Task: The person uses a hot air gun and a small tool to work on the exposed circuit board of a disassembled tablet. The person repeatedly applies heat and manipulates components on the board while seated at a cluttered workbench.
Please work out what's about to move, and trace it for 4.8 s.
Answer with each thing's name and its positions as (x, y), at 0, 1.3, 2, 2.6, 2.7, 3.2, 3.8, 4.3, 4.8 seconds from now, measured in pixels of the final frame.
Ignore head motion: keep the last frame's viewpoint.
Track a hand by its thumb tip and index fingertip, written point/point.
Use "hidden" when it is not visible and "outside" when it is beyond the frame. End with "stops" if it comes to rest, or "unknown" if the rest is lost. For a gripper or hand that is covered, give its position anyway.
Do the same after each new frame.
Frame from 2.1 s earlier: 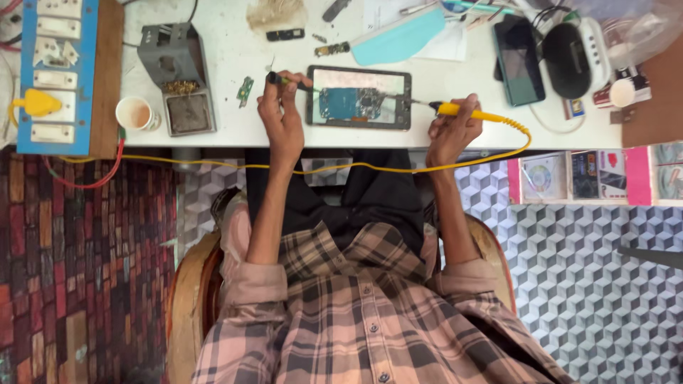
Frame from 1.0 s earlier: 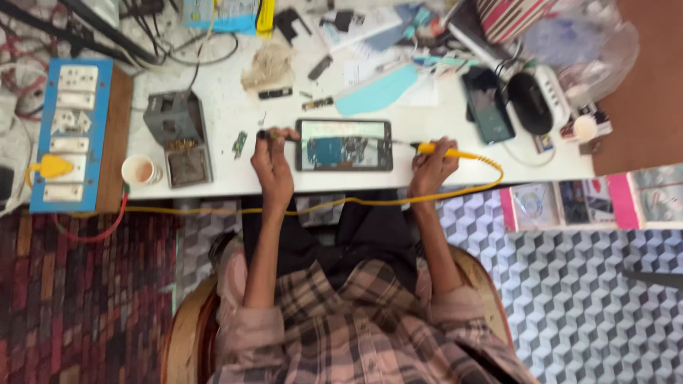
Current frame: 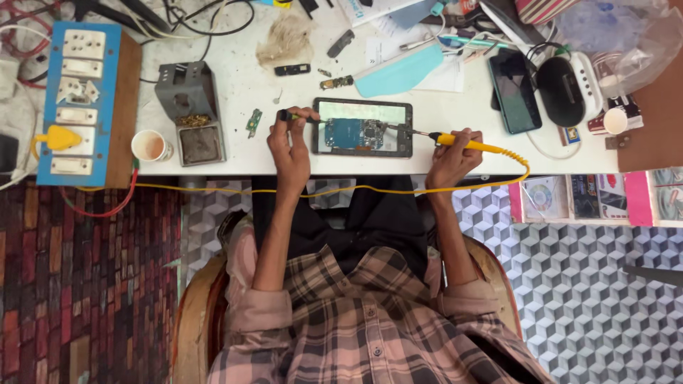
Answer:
yellow soldering iron: (447, 139) (428, 105) (431, 111) (446, 134) stops
right hand: (470, 127)/(454, 137) (423, 84)/(432, 109) (438, 92)/(441, 117) (471, 124)/(456, 135) stops

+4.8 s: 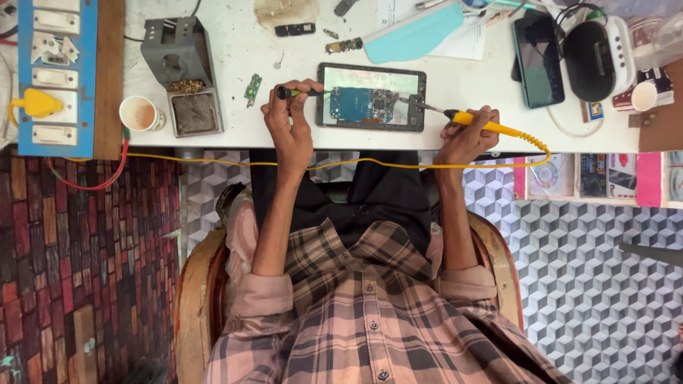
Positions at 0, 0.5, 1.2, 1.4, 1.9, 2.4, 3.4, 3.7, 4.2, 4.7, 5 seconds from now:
yellow soldering iron: (463, 117) (458, 124) (461, 122) (461, 123) (463, 123) (464, 122) (450, 93) (438, 93) (440, 82) (447, 113) (447, 127)
right hand: (490, 108)/(470, 118) (486, 110)/(467, 121) (488, 110)/(469, 120) (486, 113)/(467, 124) (489, 113)/(470, 123) (491, 111)/(470, 121) (456, 71)/(463, 100) (430, 71)/(445, 96) (430, 62)/(441, 78) (455, 104)/(461, 113) (455, 125)/(455, 135)

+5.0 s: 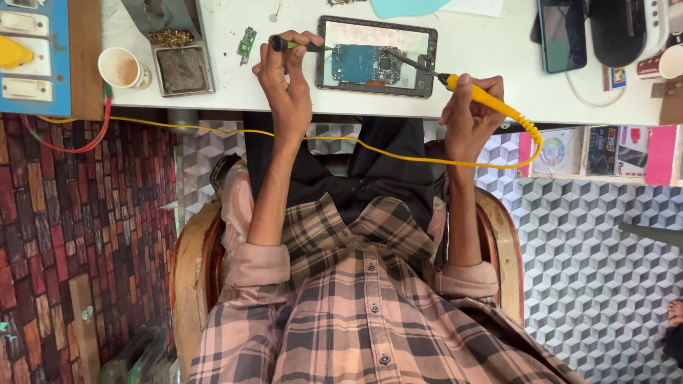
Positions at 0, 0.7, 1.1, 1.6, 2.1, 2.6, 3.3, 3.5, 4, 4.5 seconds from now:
yellow soldering iron: (457, 83) (481, 67) (472, 76) (470, 79) (467, 83) (469, 80) (467, 80) (468, 83) (467, 79) (457, 46)
left hand: (299, 43)/(306, 42) (299, 45)/(308, 42) (298, 43)/(307, 41) (297, 39)/(305, 41) (299, 40)/(306, 41) (297, 40)/(305, 42) (299, 40)/(304, 42) (301, 42)/(307, 44) (298, 35)/(305, 38) (300, 29)/(308, 29)
right hand: (466, 80)/(466, 93) (507, 62)/(493, 71) (499, 66)/(481, 75) (495, 69)/(477, 77) (495, 71)/(476, 81) (496, 70)/(476, 80) (494, 69)/(474, 80) (495, 71)/(475, 81) (491, 65)/(476, 78) (460, 22)/(466, 53)

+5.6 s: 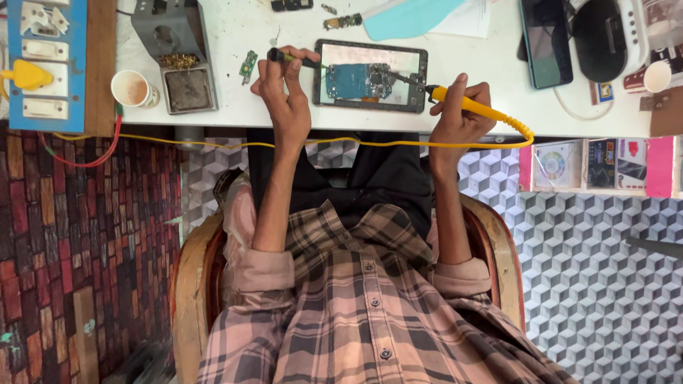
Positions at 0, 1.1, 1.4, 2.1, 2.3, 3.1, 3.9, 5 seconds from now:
yellow soldering iron: (442, 95) (450, 102) (475, 81) (468, 91) (458, 86) (457, 84) (456, 88) (462, 89)
right hand: (464, 75)/(453, 101) (473, 91)/(461, 104) (483, 84)/(484, 77) (494, 79)/(474, 90) (488, 73)/(465, 85) (487, 69)/(462, 82) (484, 76)/(463, 87) (488, 77)/(465, 87)

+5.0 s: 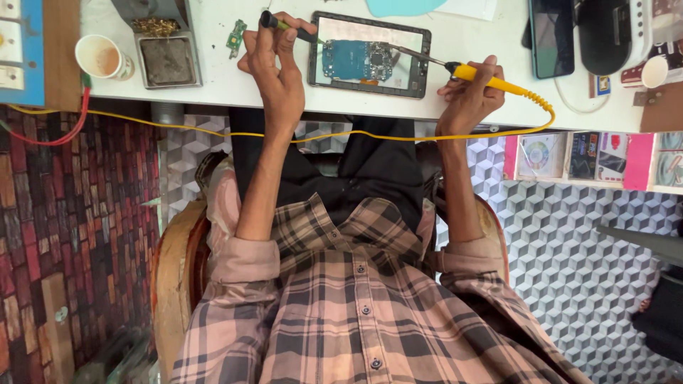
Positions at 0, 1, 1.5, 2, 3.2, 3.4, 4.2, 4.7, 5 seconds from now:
yellow soldering iron: (465, 73) (466, 70) (464, 68) (467, 66) (456, 67) (448, 53) (454, 59) (479, 56) (480, 67)
right hand: (495, 60)/(469, 70) (495, 58)/(472, 67) (491, 63)/(468, 72) (496, 55)/(472, 65) (486, 47)/(468, 69) (466, 31)/(462, 62) (467, 36)/(463, 64) (509, 44)/(486, 59) (508, 51)/(486, 62)

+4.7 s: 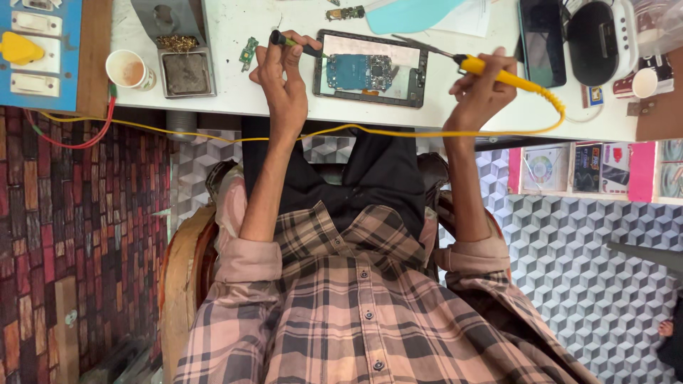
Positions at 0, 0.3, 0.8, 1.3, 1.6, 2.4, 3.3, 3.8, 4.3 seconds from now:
yellow soldering iron: (473, 65) (475, 77) (462, 71) (465, 74) (464, 77) (462, 82) stops
right hand: (500, 53)/(480, 67) (500, 61)/(481, 72) (488, 58)/(468, 72) (491, 61)/(469, 73) (491, 64)/(468, 75) (488, 67)/(468, 83) stops

